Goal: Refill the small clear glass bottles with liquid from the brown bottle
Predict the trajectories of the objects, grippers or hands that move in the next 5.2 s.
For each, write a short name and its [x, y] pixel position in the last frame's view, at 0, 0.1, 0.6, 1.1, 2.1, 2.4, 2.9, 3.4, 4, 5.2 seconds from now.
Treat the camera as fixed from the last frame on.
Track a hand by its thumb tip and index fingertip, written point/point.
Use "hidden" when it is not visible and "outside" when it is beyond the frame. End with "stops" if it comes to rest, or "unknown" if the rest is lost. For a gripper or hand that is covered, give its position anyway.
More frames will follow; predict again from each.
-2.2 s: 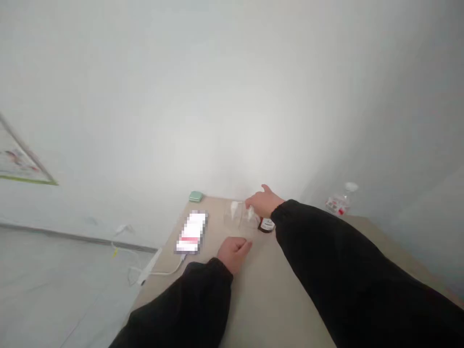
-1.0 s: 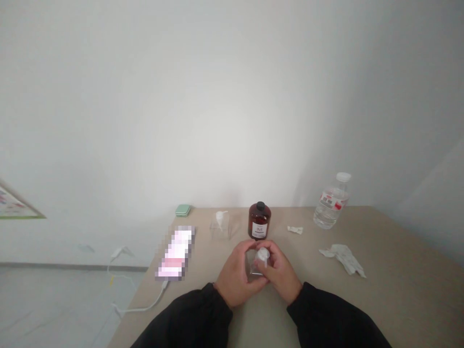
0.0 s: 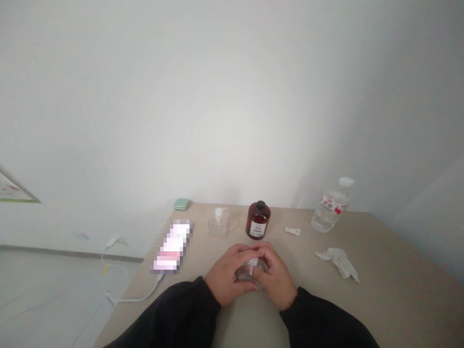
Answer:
right hand: [248, 264]/[252, 261] [248, 263]/[253, 261] [248, 262]/[247, 260] [248, 265]/[246, 252] stops

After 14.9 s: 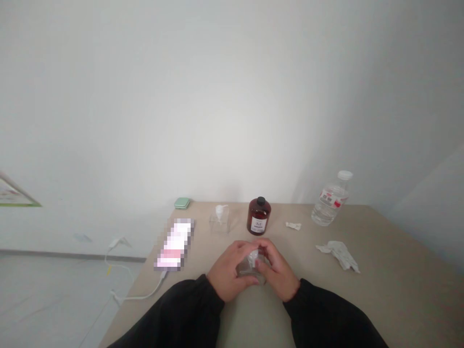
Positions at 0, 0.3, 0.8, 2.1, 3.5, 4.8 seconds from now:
white pump dispenser top: [253, 256] [253, 257] [252, 254] [265, 252] [271, 250] [253, 260]
left hand: [259, 283]/[259, 246] [260, 283]/[259, 248] [257, 282]/[252, 241] [256, 284]/[246, 237] [256, 284]/[249, 241] [259, 282]/[259, 254]
right hand: [255, 258]/[252, 245] [253, 261]/[252, 247] [257, 257]/[247, 248] [267, 256]/[262, 244] [272, 254]/[271, 243] [253, 265]/[247, 246]

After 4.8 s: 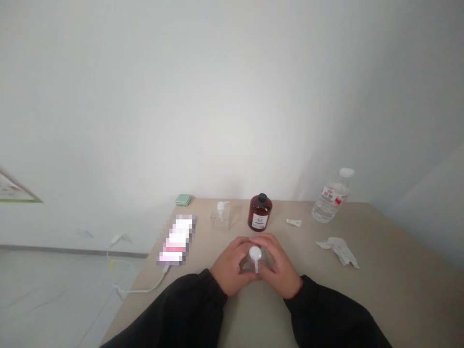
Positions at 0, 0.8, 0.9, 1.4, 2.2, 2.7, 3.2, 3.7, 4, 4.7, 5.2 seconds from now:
small clear glass bottle: [254, 264] [255, 262] [255, 262] [255, 261] [254, 261] [253, 260] [235, 241] [234, 238] [235, 234] stops
white pump dispenser top: [255, 255] [276, 250] [279, 250] [296, 227] stops
brown bottle with black cap: [260, 214] [260, 214] [260, 214] [260, 214] [260, 214] [260, 214] [260, 214] [260, 214] [260, 214] [281, 230] [268, 269]
left hand: [261, 277]/[261, 250] [259, 278]/[254, 238] [260, 279]/[254, 238] [258, 279]/[253, 238] [259, 277]/[254, 239] [256, 275]/[253, 238] [238, 252]/[232, 221] [236, 248]/[232, 218] [233, 249]/[233, 220] [231, 250]/[233, 219] [270, 304]/[258, 247]
right hand: [255, 260]/[250, 241] [270, 253]/[267, 242] [273, 253]/[269, 242] [296, 231]/[291, 221] [291, 235]/[286, 227] [291, 237]/[284, 228] [292, 237]/[286, 227] [288, 223]/[289, 209] [254, 216]/[266, 195] [277, 229]/[284, 204] [265, 286]/[262, 247]

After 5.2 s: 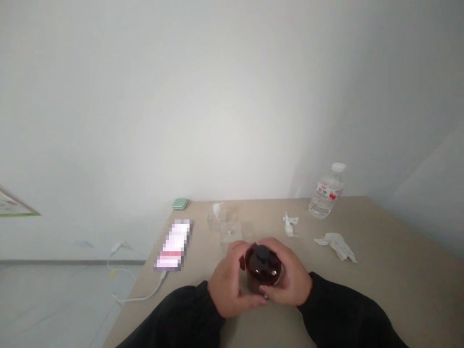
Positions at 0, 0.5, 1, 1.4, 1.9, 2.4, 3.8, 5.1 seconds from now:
left hand: [266, 304]/[252, 247] [268, 303]/[254, 249] [270, 309]/[261, 247] stops
right hand: [260, 286]/[255, 247] [260, 282]/[255, 249] [261, 262]/[255, 255] [263, 265]/[251, 254] [270, 255]/[257, 243] [269, 262]/[257, 243] [275, 250]/[256, 246] [269, 252]/[255, 247]

